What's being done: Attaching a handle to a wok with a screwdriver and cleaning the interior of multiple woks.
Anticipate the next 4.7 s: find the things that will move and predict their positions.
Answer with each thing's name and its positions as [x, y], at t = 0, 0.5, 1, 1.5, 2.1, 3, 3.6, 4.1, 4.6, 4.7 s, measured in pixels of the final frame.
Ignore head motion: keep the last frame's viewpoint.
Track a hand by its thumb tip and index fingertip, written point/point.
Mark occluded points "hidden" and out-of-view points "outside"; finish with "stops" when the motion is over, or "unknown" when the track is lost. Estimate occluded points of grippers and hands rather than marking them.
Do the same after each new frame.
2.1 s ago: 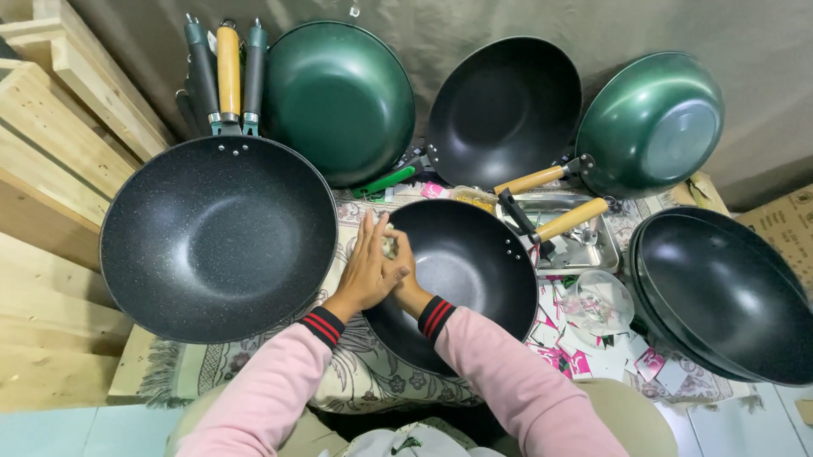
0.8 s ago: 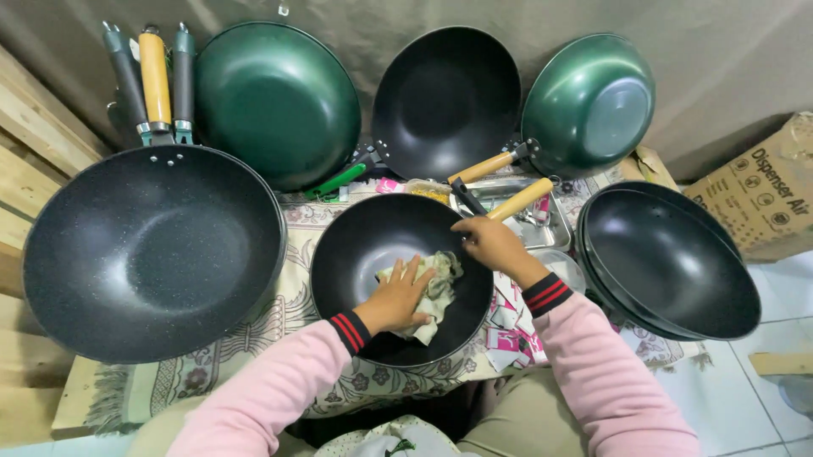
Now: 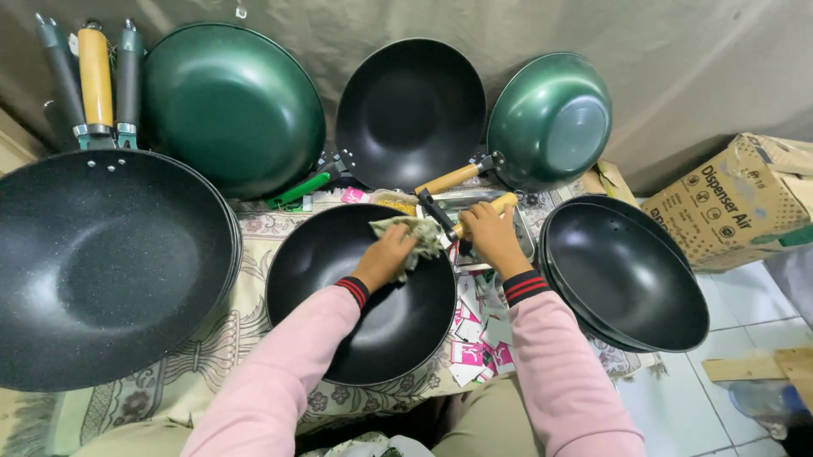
pale green patterned cloth: [413, 240] [316, 312] [419, 272] [307, 260] [358, 317] [387, 243] [326, 336] [393, 240] [310, 254] [307, 275]
left hand: [406, 249]/[411, 242] [322, 302]/[322, 295] [419, 277]/[425, 262] [313, 242]/[311, 244] [361, 319]/[352, 294] [308, 278]/[282, 238] [305, 265]/[279, 238] stops
right hand: [466, 239]/[462, 219] [465, 243]/[461, 224] [469, 246]/[465, 226] [469, 247]/[464, 227] [372, 327]/[356, 278] [401, 267]/[384, 228] [345, 360]/[318, 348] [402, 247]/[396, 241] [311, 313]/[291, 281] [309, 333]/[291, 303]

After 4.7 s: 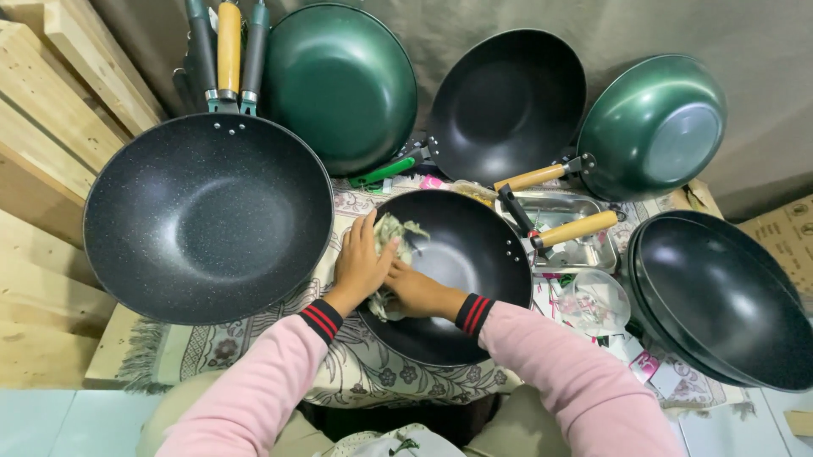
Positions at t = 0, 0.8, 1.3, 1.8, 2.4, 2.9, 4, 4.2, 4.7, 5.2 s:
pale green patterned cloth: [393, 254] [447, 254] [391, 270] [465, 217] [412, 330] [450, 323] [403, 318] [439, 341] [513, 240] [604, 220]
left hand: [395, 240]/[374, 209] [396, 236]/[374, 210] [396, 240]/[374, 210] [398, 240]/[376, 212] [395, 235]/[376, 212] [401, 239]/[382, 212] [400, 240]/[382, 211] [400, 242]/[382, 213] [405, 245]/[387, 215] [408, 251]/[390, 218]
right hand: [388, 309]/[375, 278] [456, 260]/[459, 227] [389, 306]/[370, 278] [479, 240]/[459, 218] [420, 357]/[399, 329] [467, 336]/[438, 318] [402, 336]/[378, 314] [451, 357]/[429, 341] [531, 258]/[518, 237] [609, 234]/[626, 221]

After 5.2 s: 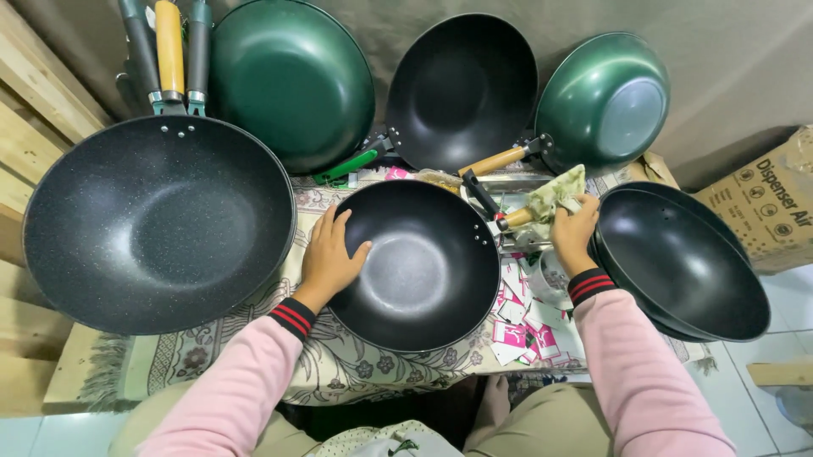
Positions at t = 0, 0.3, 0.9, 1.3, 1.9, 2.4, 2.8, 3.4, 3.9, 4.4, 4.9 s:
green and black wok with wooden handle: [412, 265] [411, 264] [398, 259] [392, 260] [390, 252] [379, 240] [383, 229] [367, 230] [363, 234] [370, 223] [372, 216]
pale green patterned cloth: [556, 197] [558, 199] [559, 147] [530, 139] [447, 54] [422, 138] [450, 144] [417, 148] [422, 158] [430, 140] [440, 151]
left hand: [368, 243]/[348, 212] [370, 249]/[349, 211] [377, 251]/[364, 218] [406, 229]/[431, 227] [373, 225]/[376, 229] [354, 195]/[357, 197] [348, 190]/[352, 195] [354, 195]/[339, 178] [345, 204]/[353, 175] [345, 196]/[350, 187] [338, 187]/[345, 198]
right hand: [562, 210]/[577, 196] [552, 189]/[578, 206] [576, 128]/[566, 117] [520, 118]/[542, 107] [421, 35]/[456, 20] [438, 115]/[446, 85] [470, 144]/[456, 131] [409, 158]/[405, 139] [421, 166]/[415, 152] [431, 137]/[428, 133] [432, 143]/[431, 119]

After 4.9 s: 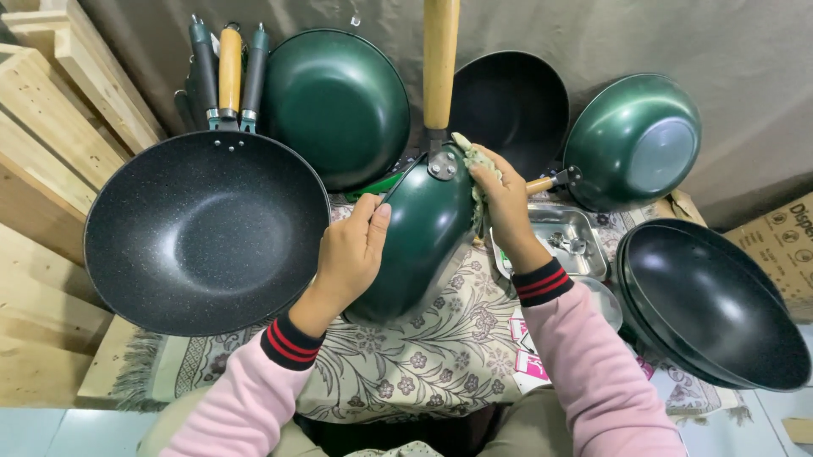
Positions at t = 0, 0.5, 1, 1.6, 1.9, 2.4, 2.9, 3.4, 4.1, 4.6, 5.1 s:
pale green patterned cloth: [478, 178] [461, 185] [413, 225] [485, 183] [474, 183] [481, 190] [410, 223] [439, 188] [478, 192] [478, 185] [486, 181]
left hand: [384, 205]/[387, 216] [388, 206]/[386, 225] [380, 208]/[377, 230] [380, 202]/[378, 233] [380, 202]/[379, 234] [375, 197]/[374, 229] [370, 199]/[370, 228] [387, 204]/[384, 236] [378, 200]/[371, 236] [389, 212]/[380, 245] [389, 213]/[388, 244]
right hand: [471, 169]/[472, 147] [446, 182]/[451, 164] [399, 232]/[414, 223] [483, 162]/[476, 160] [471, 158]/[462, 151] [490, 166]/[479, 166] [411, 229]/[398, 205] [442, 180]/[435, 164] [476, 169]/[476, 170] [473, 160]/[467, 156] [479, 154]/[478, 152]

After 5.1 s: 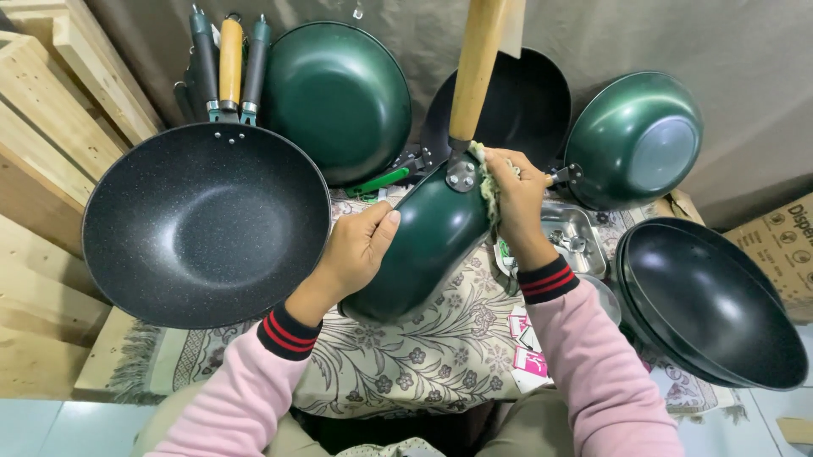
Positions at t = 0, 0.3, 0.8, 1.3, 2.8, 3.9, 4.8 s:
green and black wok with wooden handle: [422, 239] [411, 240] [433, 247] [406, 235] [413, 219] [410, 238] [409, 227]
pale green patterned cloth: [488, 180] [472, 193] [554, 52] [455, 134] [400, 238] [468, 174] [447, 270]
left hand: [392, 210]/[389, 241] [386, 206]/[381, 237] [406, 229]/[392, 242] [383, 198]/[369, 236] [374, 192]/[361, 233] [377, 219]/[396, 183] [388, 205]/[388, 178]
right hand: [481, 154]/[481, 152] [458, 168]/[464, 155] [541, 13]/[560, 10] [452, 145]/[455, 125] [390, 262]/[382, 245] [470, 180]/[460, 157] [444, 234]/[453, 250]

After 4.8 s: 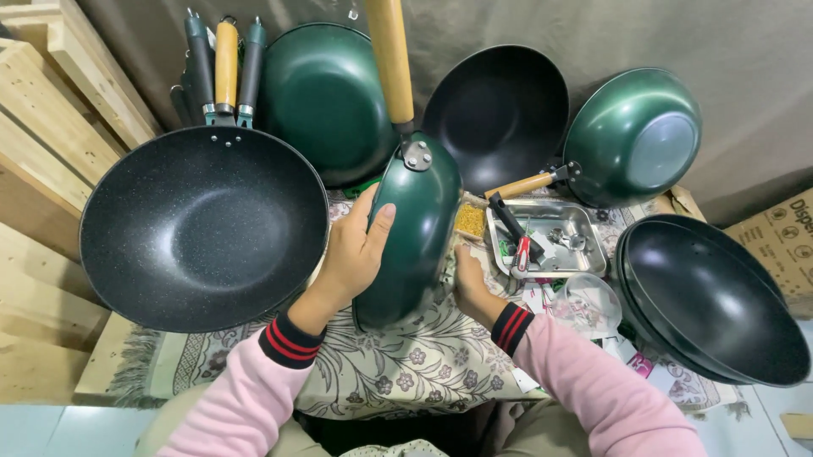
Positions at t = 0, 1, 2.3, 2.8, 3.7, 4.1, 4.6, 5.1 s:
green and black wok with wooden handle: [409, 228] [408, 233] [399, 223] [393, 219] [408, 235] [416, 242] [401, 226] [395, 220]
pale green patterned cloth: [448, 270] [445, 199] [440, 265] [396, 261] [475, 179] [480, 177] [445, 269] [376, 293]
left hand: [388, 207]/[387, 180] [400, 211]/[396, 183] [368, 193]/[381, 178] [359, 189]/[373, 173] [388, 212]/[406, 203] [394, 219]/[412, 214] [377, 197]/[396, 190] [363, 192]/[382, 185]
right hand: [445, 235]/[455, 249] [452, 216]/[445, 187] [450, 229]/[448, 240] [396, 287]/[396, 243] [482, 165]/[482, 156] [481, 157]/[479, 149] [452, 227]/[453, 242] [388, 304]/[371, 288]

